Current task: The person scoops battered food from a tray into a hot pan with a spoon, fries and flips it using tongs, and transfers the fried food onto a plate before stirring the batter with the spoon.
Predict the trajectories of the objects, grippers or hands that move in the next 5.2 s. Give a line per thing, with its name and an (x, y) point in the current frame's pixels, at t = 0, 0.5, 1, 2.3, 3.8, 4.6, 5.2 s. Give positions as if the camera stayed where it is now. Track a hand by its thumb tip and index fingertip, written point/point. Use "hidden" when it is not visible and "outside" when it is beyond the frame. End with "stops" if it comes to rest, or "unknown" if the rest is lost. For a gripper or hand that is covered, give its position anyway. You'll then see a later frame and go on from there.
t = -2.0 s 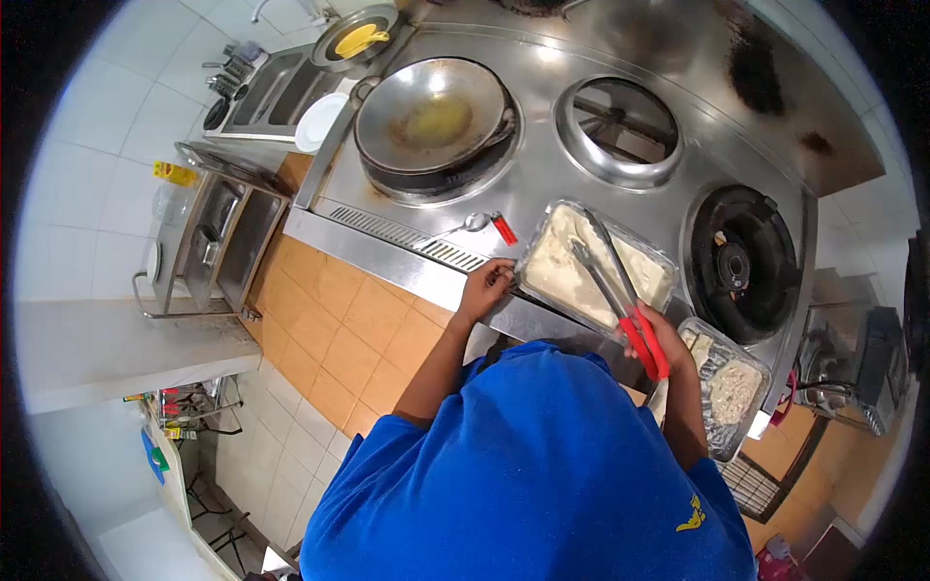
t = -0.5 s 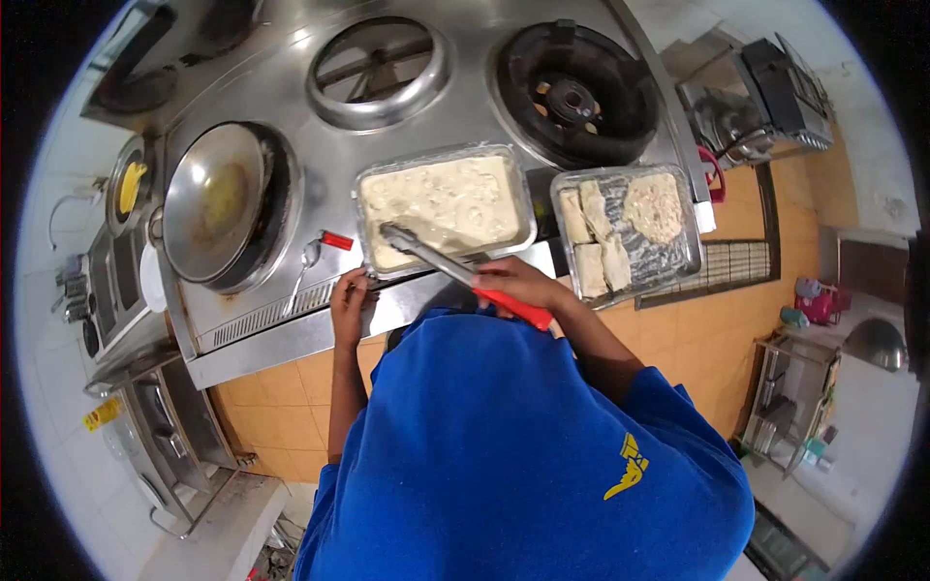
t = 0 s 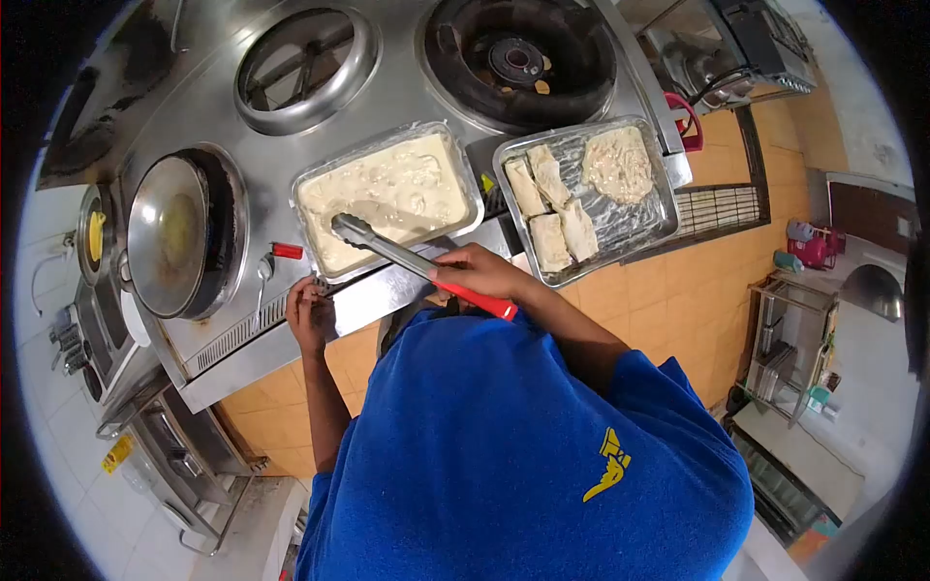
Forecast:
metal tongs with red handles: (424, 267) (420, 273) (425, 263) (411, 175) (322, 142) (333, 138) (345, 129)
left hand: (304, 292)/(311, 278) (302, 295)/(310, 280) (305, 294)/(313, 277) (298, 295)/(300, 280) (258, 308)/(244, 302) (258, 300)/(255, 294) (252, 294)/(250, 290)
right hand: (432, 274)/(432, 284) (434, 283)/(434, 277) (437, 277)/(432, 270) (458, 199)/(444, 149) (359, 141)/(335, 120) (367, 140)/(337, 109) (374, 198)/(365, 183)

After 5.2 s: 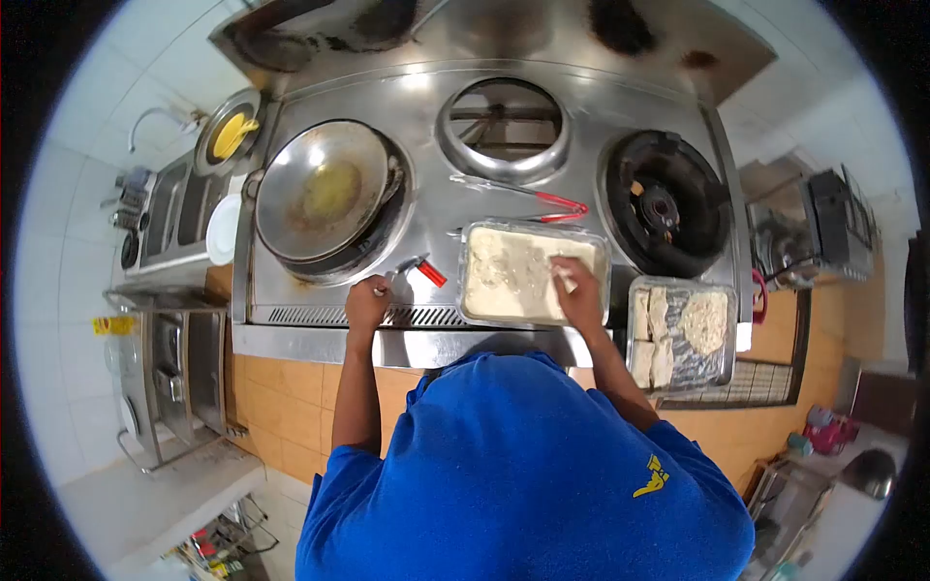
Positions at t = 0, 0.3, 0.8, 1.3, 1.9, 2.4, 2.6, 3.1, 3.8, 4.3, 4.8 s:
metal spoon: (397, 275) (478, 291) (576, 313) (622, 292) (615, 251) (602, 268) (595, 268) (588, 263) (615, 284) (605, 259) (615, 248)
left hand: (385, 291)/(384, 286) (480, 304)/(478, 301) (502, 302)/(500, 284) (459, 268)/(459, 277) (450, 270)/(451, 261) (428, 300)/(424, 274) (431, 313)/(424, 288) (392, 297)/(388, 275) (307, 165)/(322, 148) (460, 260)/(464, 261) (451, 258)/(464, 259)
right hand: (553, 276)/(552, 261) (495, 336)/(490, 322) (570, 342)/(561, 336) (618, 312)/(608, 315) (605, 273)/(601, 274) (605, 291)/(604, 287) (600, 295)/(595, 293) (602, 284)/(591, 286) (615, 306)/(607, 306) (604, 275)/(597, 277) (615, 268)/(609, 271)

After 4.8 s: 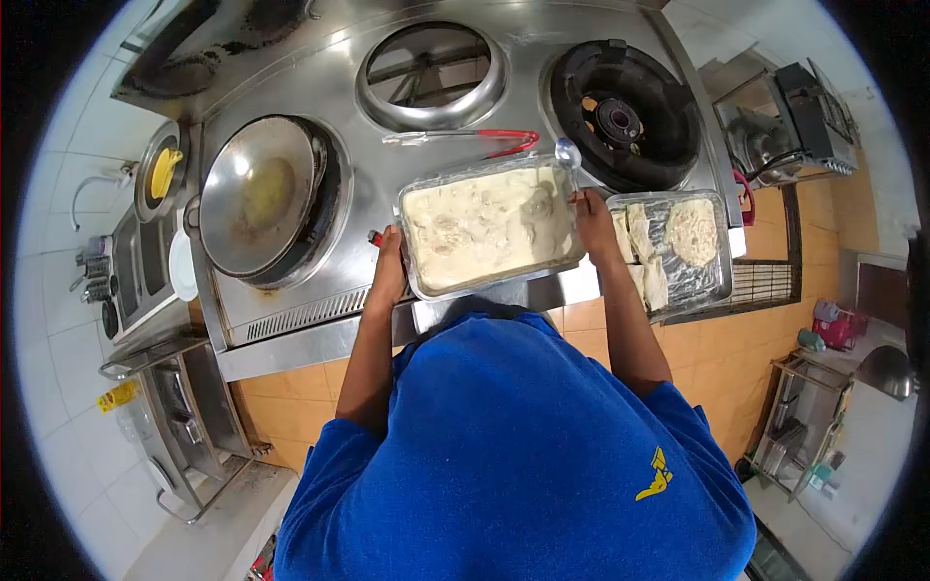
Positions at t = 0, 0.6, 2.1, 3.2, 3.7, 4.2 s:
metal spoon: (573, 171) (534, 170) (409, 269) (416, 250) (411, 239) (405, 240)
metal tray of batter: (490, 227) (458, 247) (437, 256) stops
left hand: (395, 226)/(412, 222) (363, 264)/(386, 254) (345, 276)/(369, 263) (349, 265)/(370, 253) stops
right hand: (579, 194)/(573, 197) (549, 198)/(547, 205) (430, 273)/(429, 271) (433, 245)/(434, 244) (435, 235)/(432, 235) (428, 246)/(427, 242)

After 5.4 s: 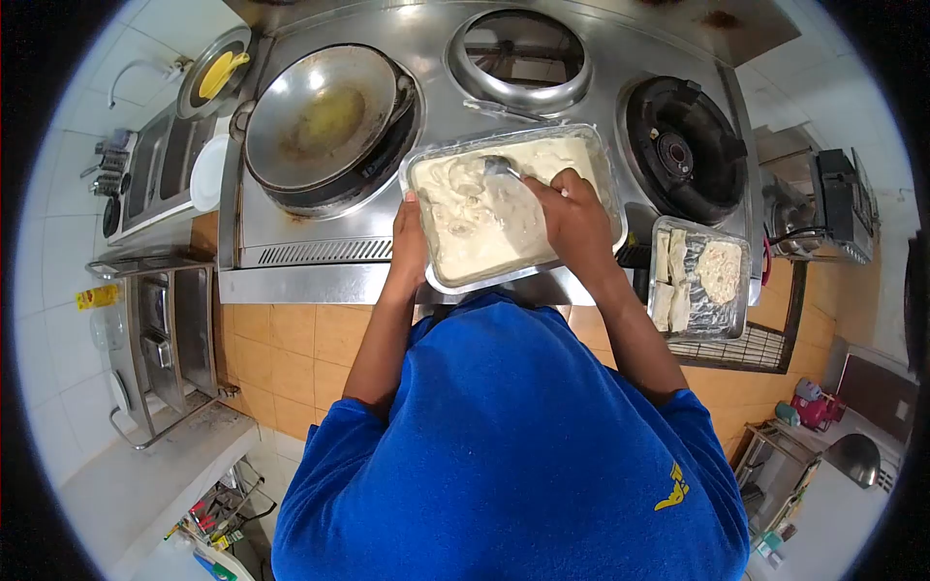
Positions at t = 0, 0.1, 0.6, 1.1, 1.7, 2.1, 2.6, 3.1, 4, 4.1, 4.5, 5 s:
metal spoon: (511, 171) (514, 165) (500, 171) (514, 181) (508, 186) (507, 195) (502, 216) (509, 191) (506, 172) (506, 164) (515, 170) (505, 176)
left hand: (410, 192)/(434, 188) (412, 191)/(439, 187) (412, 191)/(436, 188) (418, 189)/(438, 187) (424, 194)/(440, 193) (423, 193)/(441, 191) (419, 192)/(438, 193) (413, 186)/(434, 185) (407, 191)/(430, 184) (405, 191)/(429, 185) (402, 190)/(429, 185) (393, 201)/(417, 193)
right hand: (546, 201)/(526, 183) (547, 194)/(529, 174) (541, 188)/(522, 177) (547, 181)/(530, 180) (537, 192)/(527, 189) (534, 196)/(521, 196) (525, 213)/(510, 214) (536, 201)/(521, 195) (538, 184)/(522, 176) (542, 177)/(526, 169) (544, 185)/(531, 170) (534, 188)/(521, 172)

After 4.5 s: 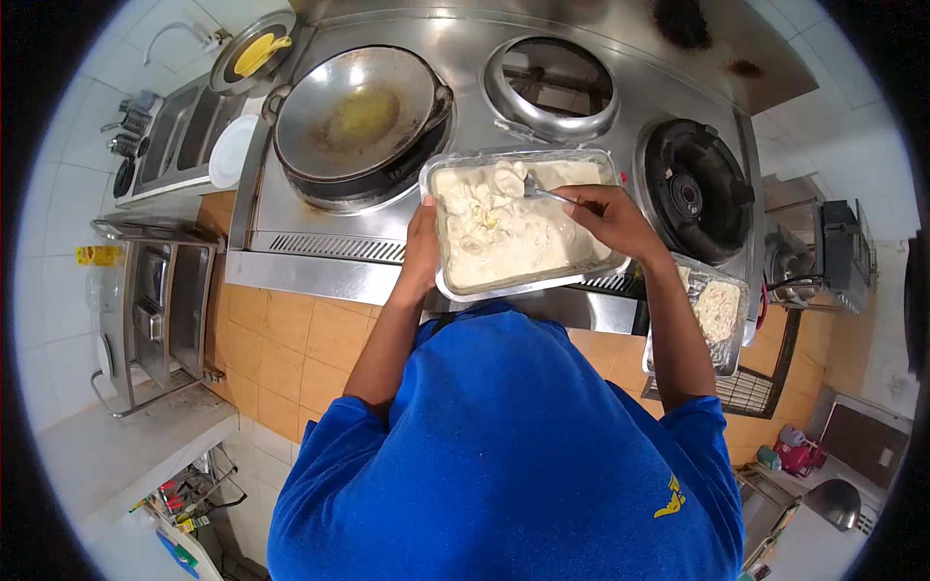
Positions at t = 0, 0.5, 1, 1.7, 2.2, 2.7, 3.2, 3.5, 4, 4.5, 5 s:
metal spoon: (541, 190) (531, 195) (440, 142) (375, 107) (366, 99) (357, 98) (347, 89) (346, 86) (360, 95) (361, 100) (604, 199)
metal tray of batter: (525, 222) (517, 223) (475, 241) (372, 276) (371, 273) (386, 274) (407, 275) (406, 278) (429, 277) (440, 266) (483, 260)
left hand: (429, 196)/(454, 194) (418, 205)/(442, 201) (369, 247)/(394, 235) (294, 332)/(314, 312) (292, 327)/(316, 309) (303, 320)/(327, 305) (319, 286)/(348, 277) (321, 278)/(348, 269) (339, 270)/(369, 262) (355, 254)/(381, 251) (405, 229)/(427, 231)
right hand: (567, 208)/(555, 193) (558, 210)/(547, 193) (478, 149)/(462, 135) (397, 111)/(388, 105) (391, 96)/(377, 96) (377, 96)/(373, 91) (373, 86)/(367, 80) (369, 90)/(364, 81) (369, 106)/(375, 97) (377, 109)/(374, 102) (601, 223)/(604, 202)

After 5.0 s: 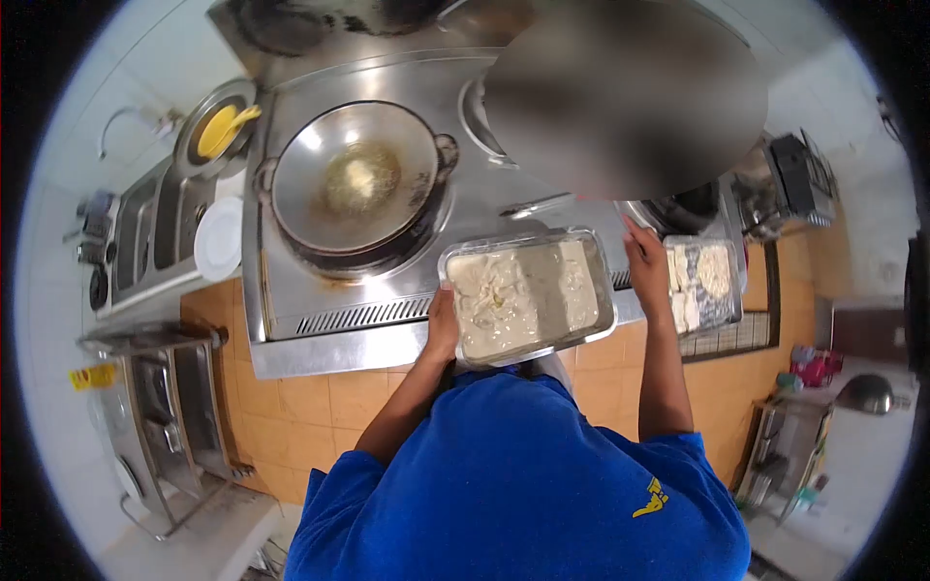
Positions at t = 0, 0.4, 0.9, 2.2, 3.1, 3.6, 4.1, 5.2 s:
metal spoon: (623, 216) (662, 267) (638, 252) (638, 242) (607, 243) (588, 244) (549, 277) (533, 274)
metal tray of batter: (526, 295) (541, 275) (561, 256) (569, 247) stops
left hand: (446, 284)/(462, 281) (467, 252)/(481, 251) (478, 241)/(487, 239) (501, 228)/(505, 234) (490, 245)/(477, 236) (414, 309)/(412, 297) (368, 328)/(368, 316) (366, 318)/(369, 312)
right hand: (626, 237)/(624, 218) (661, 300)/(661, 284) (646, 280)/(644, 264) (646, 260)/(641, 242) (640, 252)/(635, 232) (600, 264)/(596, 248) (562, 301)/(560, 285) (559, 298)/(547, 282)

